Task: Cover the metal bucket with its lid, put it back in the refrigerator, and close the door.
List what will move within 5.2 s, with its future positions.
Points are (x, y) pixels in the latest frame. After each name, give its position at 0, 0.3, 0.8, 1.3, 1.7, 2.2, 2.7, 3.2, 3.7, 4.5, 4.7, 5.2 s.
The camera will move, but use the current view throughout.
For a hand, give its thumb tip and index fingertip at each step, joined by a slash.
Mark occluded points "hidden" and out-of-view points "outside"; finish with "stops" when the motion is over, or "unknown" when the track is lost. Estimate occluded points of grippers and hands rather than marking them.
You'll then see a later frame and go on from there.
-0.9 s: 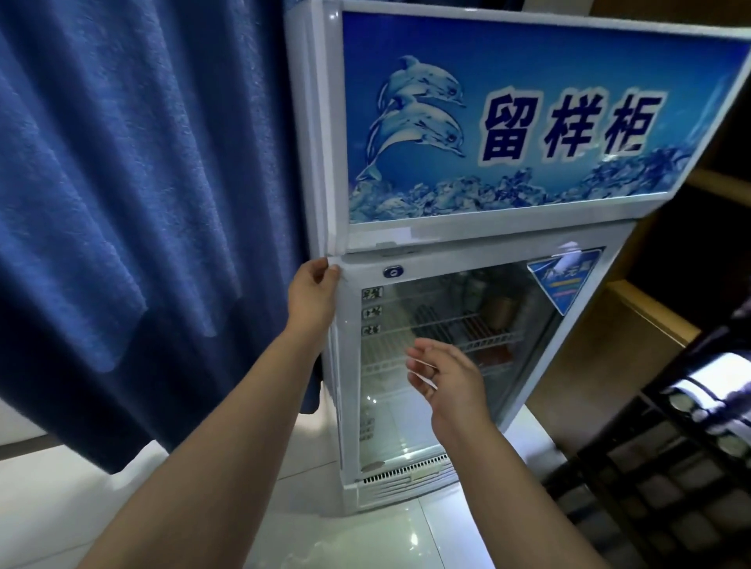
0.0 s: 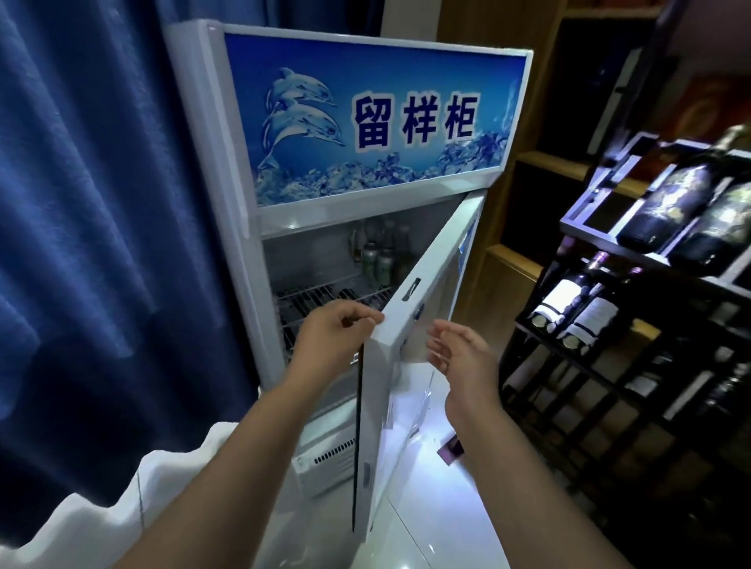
glass refrigerator door with white frame: (411, 358) (455, 373) (511, 375) (520, 372) (511, 317) stops
metal bucket with red lid: hidden hidden hidden hidden hidden outside outside outside outside (23, 529) (128, 468) (302, 384)
left hand: (371, 319)/(384, 319) (512, 361)/(523, 348) (653, 390)/(696, 355) (696, 392)/(725, 337) (570, 376)/(565, 349) (332, 421)/(338, 415) outside unknown
right hand: (440, 336)/(432, 326) (535, 358)/(522, 342) (740, 399)/(725, 378) outside (650, 343)/(648, 333) (370, 389)/(356, 388) outside outside outside outside (117, 436)/(120, 449) (343, 340)/(347, 349)

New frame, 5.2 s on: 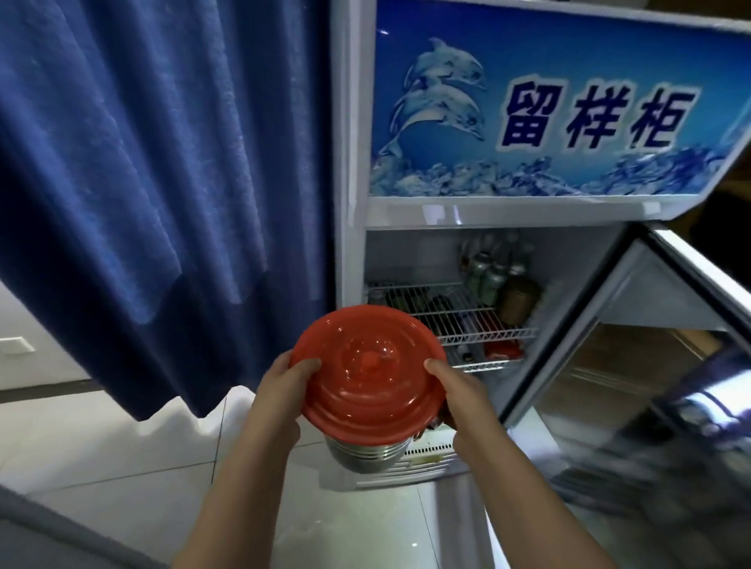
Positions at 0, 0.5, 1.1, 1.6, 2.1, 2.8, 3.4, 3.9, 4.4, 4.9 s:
glass refrigerator door with white frame: (645, 399) (645, 399) (645, 399) (645, 399) (645, 399) (645, 399) (645, 399) (664, 478) (632, 464) (532, 415)
metal bucket with red lid: (368, 387) (431, 343) (447, 295) (431, 287) stops
left hand: (319, 363)/(317, 352) (401, 302)/(399, 292) (424, 266)/(412, 259) (419, 268)/(415, 265) (416, 267)/(410, 266) (434, 298)/(433, 302) (533, 345)/(541, 346) outside outside (613, 426)/(604, 405)
right hand: (420, 367)/(422, 379) (486, 317)/(482, 328) (495, 264)/(494, 273) (473, 261)/(472, 263) (469, 263)/(465, 265) (492, 295)/(486, 300) (590, 333)/(583, 323) outside outside (649, 394)/(644, 381)

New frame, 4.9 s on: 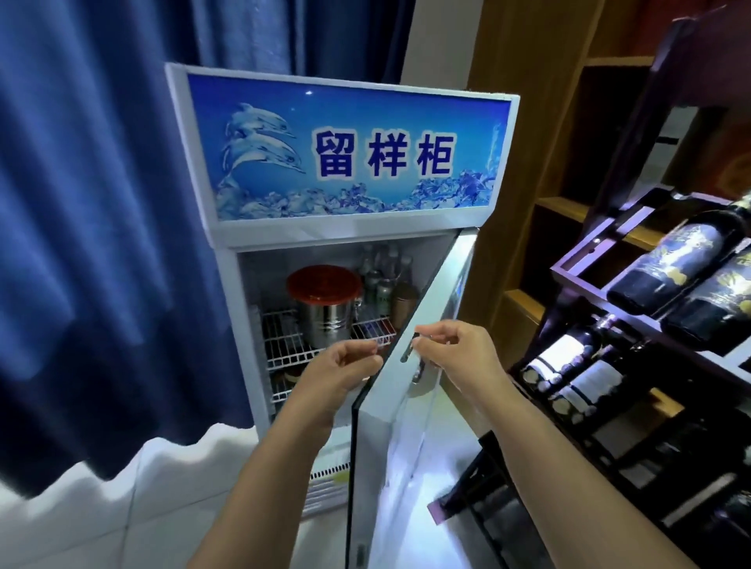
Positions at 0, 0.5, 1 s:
glass refrigerator door with white frame: (411, 399) (350, 367) (343, 347)
left hand: (380, 362)/(378, 349) (244, 318)/(235, 301) (218, 267)/(213, 263)
right hand: (410, 338)/(413, 331) (309, 301)/(316, 273) (283, 288)/(300, 258)

